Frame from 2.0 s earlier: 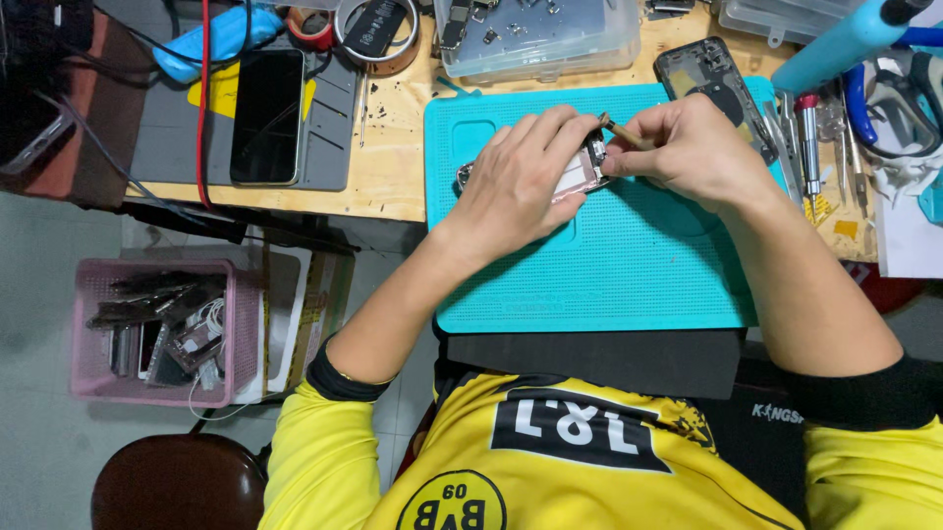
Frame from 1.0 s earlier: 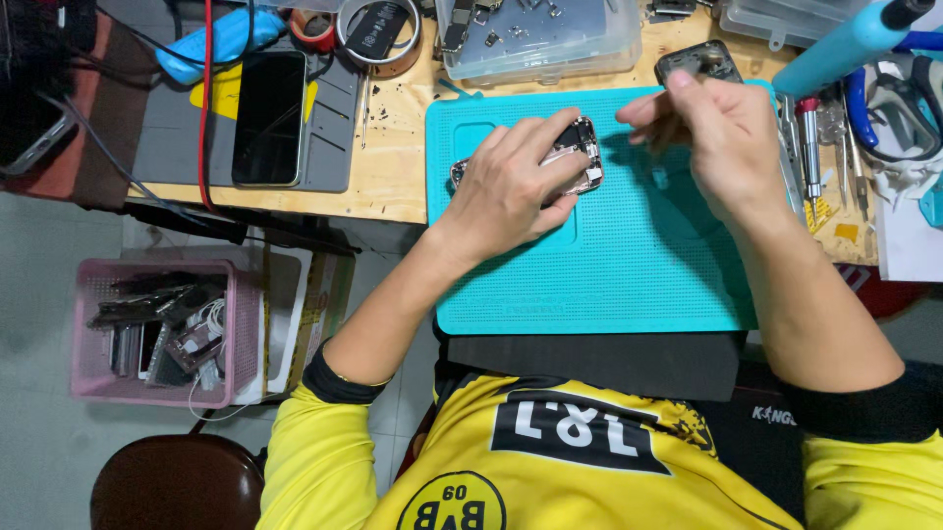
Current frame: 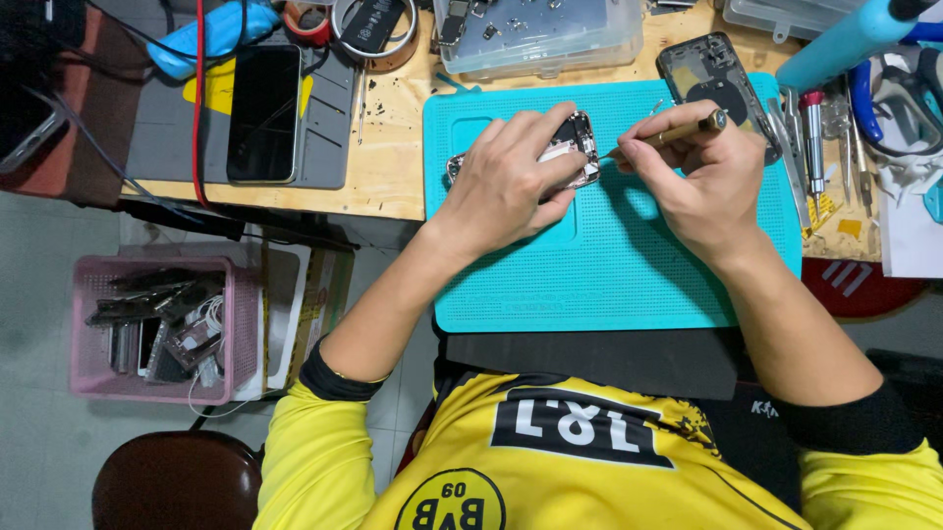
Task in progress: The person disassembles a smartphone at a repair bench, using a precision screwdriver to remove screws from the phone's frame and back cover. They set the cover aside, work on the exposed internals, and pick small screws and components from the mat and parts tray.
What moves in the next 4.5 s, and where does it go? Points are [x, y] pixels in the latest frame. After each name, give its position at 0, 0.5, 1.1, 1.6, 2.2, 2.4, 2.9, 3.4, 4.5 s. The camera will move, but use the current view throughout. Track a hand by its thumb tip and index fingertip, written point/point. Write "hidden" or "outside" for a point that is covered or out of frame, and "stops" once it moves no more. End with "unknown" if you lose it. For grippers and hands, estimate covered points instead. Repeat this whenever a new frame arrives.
brass precision screwdriver: [666, 137] [661, 143] [653, 156] [653, 150] [657, 150] [656, 149] [654, 150] [678, 145] [739, 83]
right hand: [630, 139]/[642, 132] [625, 145]/[637, 136] [618, 156]/[629, 144] [619, 151]/[632, 138] [622, 150]/[638, 140] [621, 150]/[635, 138] [620, 151]/[633, 139] [641, 138]/[656, 131] [704, 82]/[722, 66]

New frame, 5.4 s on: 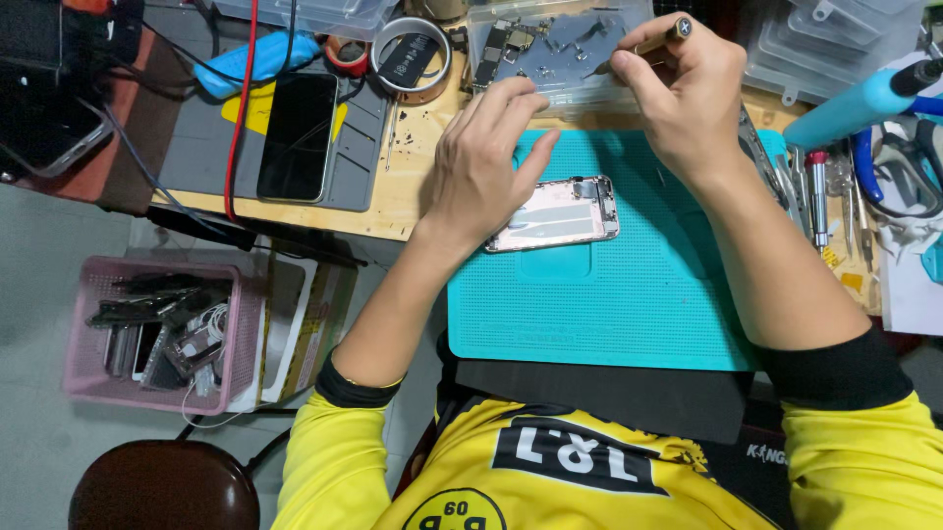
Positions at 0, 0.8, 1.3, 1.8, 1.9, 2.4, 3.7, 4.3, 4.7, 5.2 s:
brass precision screwdriver: [638, 50] [777, 173] [803, 211] [806, 220] [806, 220] [797, 216] [686, 193] [667, 197] [654, 200] [657, 208]
left hand: [551, 137]/[538, 101] [662, 222]/[657, 204] [681, 233]/[675, 229] [687, 233]/[682, 229] [688, 233]/[683, 229] [682, 229]/[675, 227] [607, 251]/[613, 222] [606, 249]/[612, 225] [605, 249]/[610, 227] [610, 253]/[615, 233]
right hand: [627, 56]/[628, 54] [782, 157]/[769, 162] [778, 203]/[781, 205] [771, 209]/[780, 217] [769, 210]/[780, 212] [761, 210]/[773, 209] [674, 201]/[711, 158] [655, 206]/[686, 154] [641, 210]/[653, 156] [650, 221]/[655, 179]

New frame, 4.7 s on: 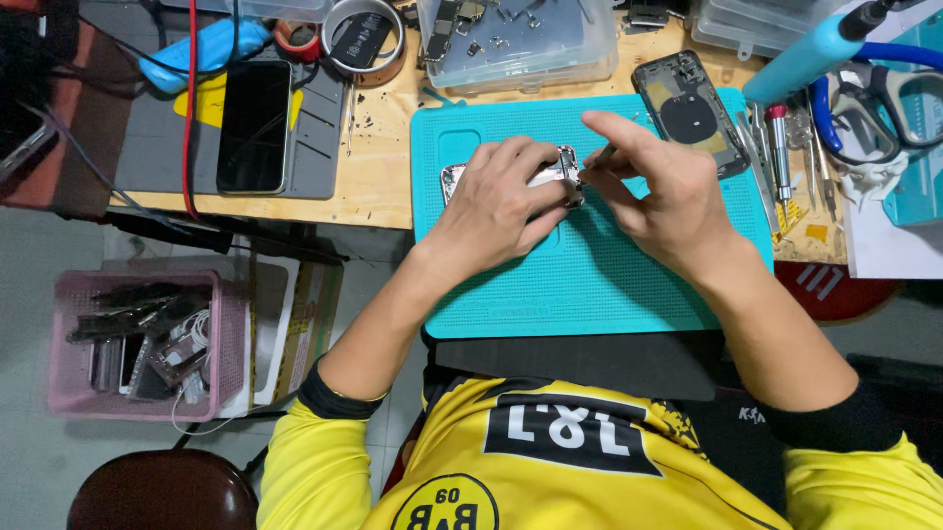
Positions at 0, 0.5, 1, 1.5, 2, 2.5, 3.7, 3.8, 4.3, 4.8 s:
brass precision screwdriver: [601, 159] [604, 166] [616, 154] [609, 147] [606, 150] [603, 151] [642, 31] [670, 56] [719, 118] [731, 138]
left hand: [562, 215]/[565, 192] [567, 218]/[570, 198] [568, 221]/[573, 199] [568, 222]/[575, 198] [566, 220]/[574, 195] [568, 212]/[571, 191] [529, 124]/[516, 86] [556, 143]/[544, 105] [613, 185]/[607, 171] [614, 190]/[603, 182]
right hand: [592, 171]/[594, 114] [599, 180]/[597, 136] [601, 173]/[608, 115] [593, 164]/[595, 115] [600, 170]/[592, 121] [611, 165]/[604, 97] [634, 35]/[652, 8] [660, 57]/[678, 35] [714, 115]/[722, 115] [714, 137]/[734, 125]

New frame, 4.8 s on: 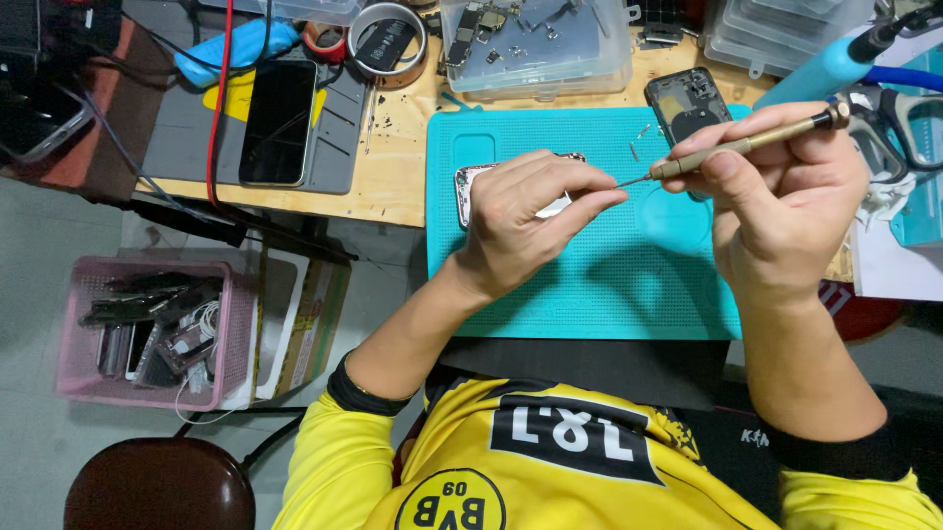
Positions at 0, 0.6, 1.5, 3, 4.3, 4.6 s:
brass precision screwdriver: [732, 149] [723, 149] [657, 143] [669, 146] hidden hidden
left hand: [617, 194]/[606, 186] [611, 203]/[595, 166] [571, 210]/[570, 130] [568, 212]/[561, 146] [558, 206]/[546, 127] [558, 204]/[544, 126]
right hand: [716, 147]/[735, 136] [707, 151]/[731, 135] [646, 150]/[695, 97] [656, 149]/[712, 99] unknown

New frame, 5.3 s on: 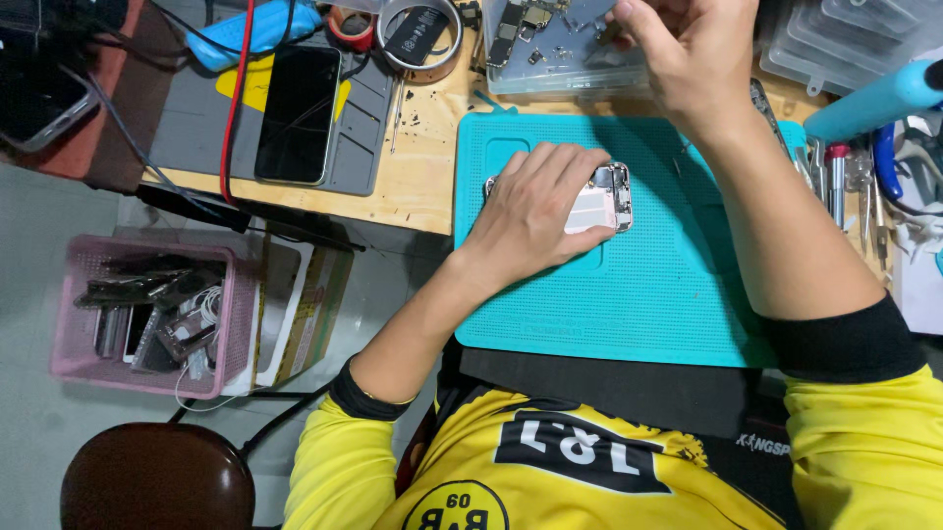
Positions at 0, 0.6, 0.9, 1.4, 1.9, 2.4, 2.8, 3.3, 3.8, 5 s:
brass precision screwdriver: [619, 21] [661, 17] [746, 73] [795, 166] [790, 177] [700, 213] [683, 214] [663, 212] [692, 185] [674, 167]
left hand: [606, 235]/[603, 158] [606, 233]/[599, 157] [626, 203]/[600, 156] [656, 219]/[652, 202] [654, 217]/[650, 207] [611, 247]/[623, 186] [607, 248]/[623, 196] [607, 249]/[619, 211] [606, 252]/[613, 201] [604, 250]/[604, 202]
right hand: [623, 2]/[619, 5] outside [741, 78]/[758, 60] [784, 173]/[819, 137] [772, 187]/[815, 156] [686, 222]/[700, 197] [667, 221]/[680, 203] [652, 226]/[665, 201] [671, 196]/[699, 180] [657, 179]/[689, 154]

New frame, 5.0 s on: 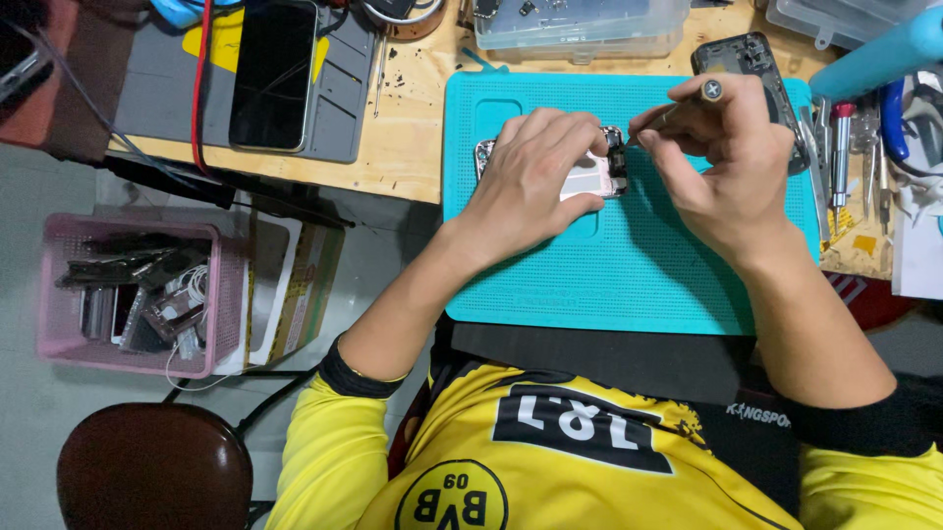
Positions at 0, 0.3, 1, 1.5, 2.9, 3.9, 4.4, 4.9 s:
brass precision screwdriver: [670, 113] [693, 95] outside outside outside [825, 63] [841, 80] [836, 90]
left hand: [596, 207]/[596, 154] [597, 207]/[597, 151] [605, 187]/[596, 112] [558, 66]/[551, 28] [580, 47]/[569, 17] [708, 141]/[695, 134] [689, 141]/[679, 137] [679, 142]/[668, 139]
right hand: [652, 128]/[686, 98] [676, 109]/[698, 82] outside outside outside [842, 48]/[828, 77] [826, 72]/[855, 69] [813, 91]/[852, 82]

